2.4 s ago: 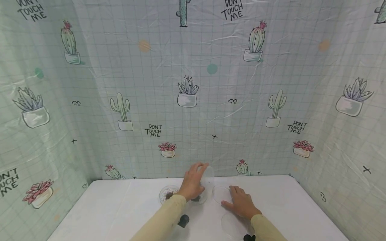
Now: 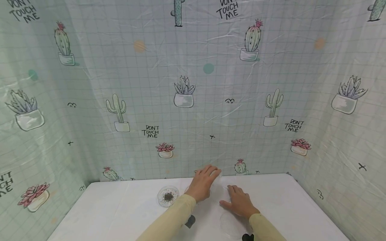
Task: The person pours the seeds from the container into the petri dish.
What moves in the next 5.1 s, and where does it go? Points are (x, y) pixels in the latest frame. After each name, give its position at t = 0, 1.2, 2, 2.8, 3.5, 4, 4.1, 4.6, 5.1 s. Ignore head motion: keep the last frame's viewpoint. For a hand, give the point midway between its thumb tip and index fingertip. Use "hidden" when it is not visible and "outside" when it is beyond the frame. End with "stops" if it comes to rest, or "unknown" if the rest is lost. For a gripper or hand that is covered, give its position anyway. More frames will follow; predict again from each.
translucent plastic container: (212, 182) (216, 185) (219, 186) (219, 186) (215, 184) (211, 183) (210, 183) (204, 180) (199, 180)
left hand: (214, 180) (219, 183) (222, 184) (222, 185) (217, 183) (212, 182) (211, 181) (205, 179) (198, 179)

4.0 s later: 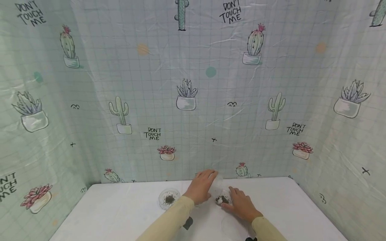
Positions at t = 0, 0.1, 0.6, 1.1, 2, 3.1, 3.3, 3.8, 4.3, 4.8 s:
translucent plastic container: (213, 185) (212, 185) (206, 183) (201, 182) (192, 183) (184, 185) (182, 185) (178, 186) (174, 186) (169, 185)
left hand: (213, 185) (213, 184) (206, 181) (199, 181) (191, 183) (181, 185) (179, 185) (175, 186) (171, 185) (165, 184)

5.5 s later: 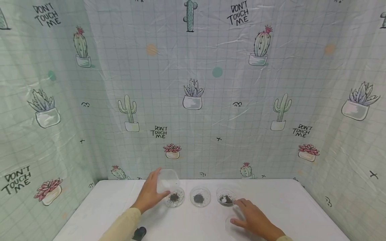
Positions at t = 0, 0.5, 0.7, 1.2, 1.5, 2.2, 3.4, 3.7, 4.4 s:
translucent plastic container: (168, 181) (162, 182) (160, 182) (156, 183) (154, 185) (152, 188) (149, 191) stops
clear petri dish lid: (238, 226) (238, 226) (238, 226) (238, 226) (237, 226) (237, 226) (236, 212) (235, 210) (233, 204)
left hand: (164, 180) (158, 181) (156, 181) (151, 183) (149, 184) (147, 187) (143, 191) (144, 187) (145, 184)
right hand: (230, 213) (229, 218) (229, 220) (230, 226) (230, 229) (230, 228) (230, 211) (230, 208) (227, 202)

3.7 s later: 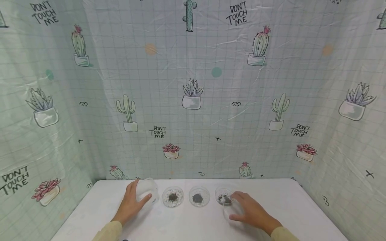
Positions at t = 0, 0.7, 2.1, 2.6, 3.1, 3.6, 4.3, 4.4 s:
clear petri dish lid: (234, 210) (232, 204) (227, 198) (225, 197) stops
right hand: (229, 207) (226, 202) (222, 199) stops

